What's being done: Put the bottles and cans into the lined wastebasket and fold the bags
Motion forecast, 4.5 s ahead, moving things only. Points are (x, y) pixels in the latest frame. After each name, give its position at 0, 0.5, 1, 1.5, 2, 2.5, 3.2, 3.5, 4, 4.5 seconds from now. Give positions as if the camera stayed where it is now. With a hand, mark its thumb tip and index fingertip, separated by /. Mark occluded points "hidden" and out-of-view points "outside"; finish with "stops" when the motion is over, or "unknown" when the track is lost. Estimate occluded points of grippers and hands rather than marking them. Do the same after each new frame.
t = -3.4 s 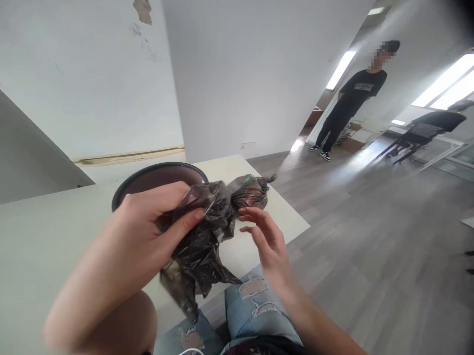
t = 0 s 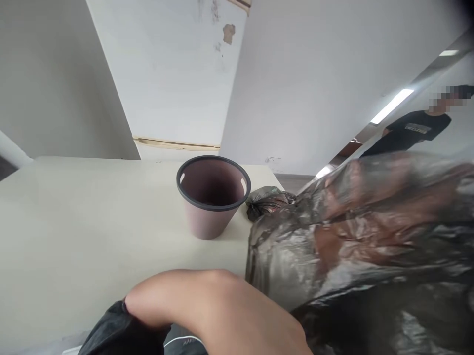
black plastic bin liner: (363, 256) (309, 231) (257, 206) (206, 183) (198, 179) (210, 182) (212, 185) (216, 187) (215, 195) (218, 192)
mauve plastic wastebasket: (213, 197) (213, 197) (213, 197) (213, 197) (213, 197) (213, 197) (213, 197) (213, 197) (213, 197) (217, 207)

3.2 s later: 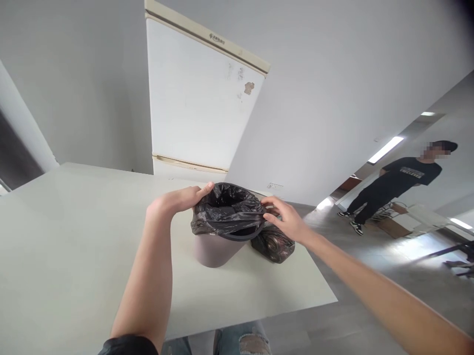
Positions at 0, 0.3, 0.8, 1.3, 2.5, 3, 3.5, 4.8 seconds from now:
black plastic bin liner: (227, 209) (234, 212) (230, 219) (231, 216) (212, 210) (214, 207) (217, 209) (260, 176)
mauve plastic wastebasket: (220, 242) (220, 242) (220, 242) (228, 231) (210, 226) (213, 223) (215, 227) (254, 196)
left hand: (213, 186)/(202, 201) (213, 191)/(203, 209) (210, 227)/(217, 197) (212, 233)/(223, 207) unknown
right hand: (262, 216)/(257, 206) (280, 234)/(272, 235) (260, 241)/(256, 247) (244, 224)/(227, 221) (237, 228)/(236, 217) (244, 225)/(240, 214) (251, 232)/(250, 229) (259, 184)/(261, 185)

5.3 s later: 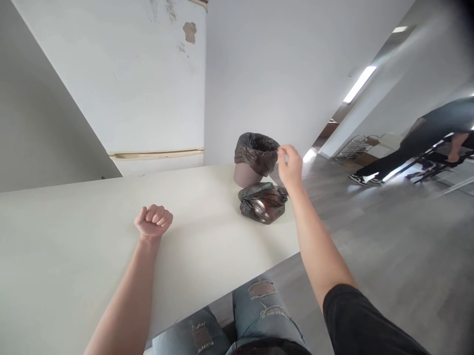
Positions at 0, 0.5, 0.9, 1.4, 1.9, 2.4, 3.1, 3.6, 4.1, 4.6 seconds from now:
dark translucent plastic bag: (262, 202) (252, 204) (210, 205) (206, 199) (205, 199) (198, 199) (197, 201) (193, 204) (197, 208) (203, 205)
left hand: (141, 204)/(149, 220) (162, 207)/(158, 219) (177, 201)/(174, 212) (192, 212)/(198, 203) (187, 204)/(183, 200) (165, 197)/(168, 200) (177, 206)/(177, 208) (133, 197)/(147, 199) (168, 200)/(173, 190) (183, 200)/(183, 195)
right hand: (278, 153)/(274, 152) (266, 204)/(263, 203) (211, 223)/(198, 218) (211, 207)/(204, 201) (210, 208)/(210, 203) (221, 199)/(219, 204) (206, 214)/(204, 212) (230, 195)/(224, 204) (217, 207)/(209, 206) (217, 207)/(215, 196)

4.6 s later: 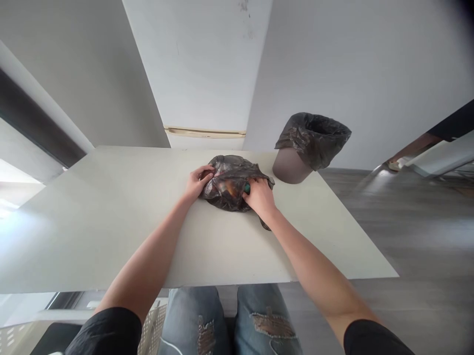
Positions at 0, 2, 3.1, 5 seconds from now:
dark translucent plastic bag: (231, 182) (236, 186) (231, 186) (245, 196)
clear water bottle with teal cap: (247, 188) (115, 160) stops
clear water bottle with teal cap: hidden hidden (259, 190) (93, 204)
left hand: (213, 174)/(214, 170) (204, 165)/(205, 172) (199, 163)/(198, 171) (201, 168)/(203, 170)
right hand: (246, 191)/(246, 179) (140, 214)/(147, 220) (257, 190)/(256, 189) (58, 174)/(88, 173)

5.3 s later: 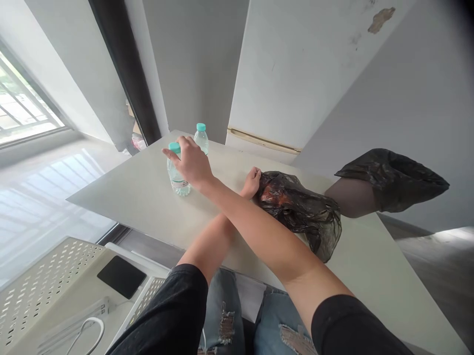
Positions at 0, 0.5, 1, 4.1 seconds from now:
dark translucent plastic bag: (298, 209) (294, 204) (290, 198) hidden
orange soda can: hidden hidden (291, 203) (236, 165)
right hand: (159, 147)/(172, 147) (203, 171)/(206, 173) (303, 201)/(296, 201) (286, 209)/(282, 213)

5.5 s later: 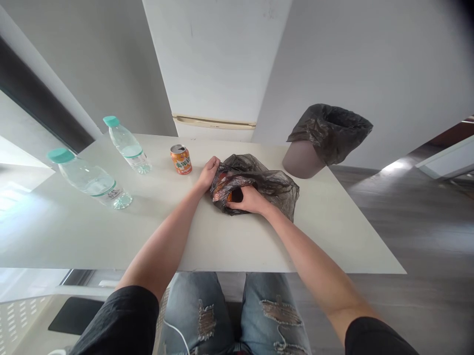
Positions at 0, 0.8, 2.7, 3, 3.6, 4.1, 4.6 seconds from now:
dark translucent plastic bag: (256, 182) (252, 185) (261, 191) (259, 193) (253, 187) (257, 196) (268, 215)
orange soda can: (233, 196) (270, 183) (153, 195) (159, 192) (165, 192) stops
left hand: (222, 157)/(217, 167) (215, 157)/(213, 166) (219, 161)/(215, 168) (217, 162)/(215, 167) (214, 157)/(216, 161) (231, 158)/(229, 157) (200, 223)/(211, 223)
right hand: (225, 204)/(223, 180) (275, 184)/(259, 163) (142, 207)/(155, 169) (151, 203)/(154, 184) (266, 224)/(262, 221) (284, 215)/(282, 220) (332, 243)/(322, 246)

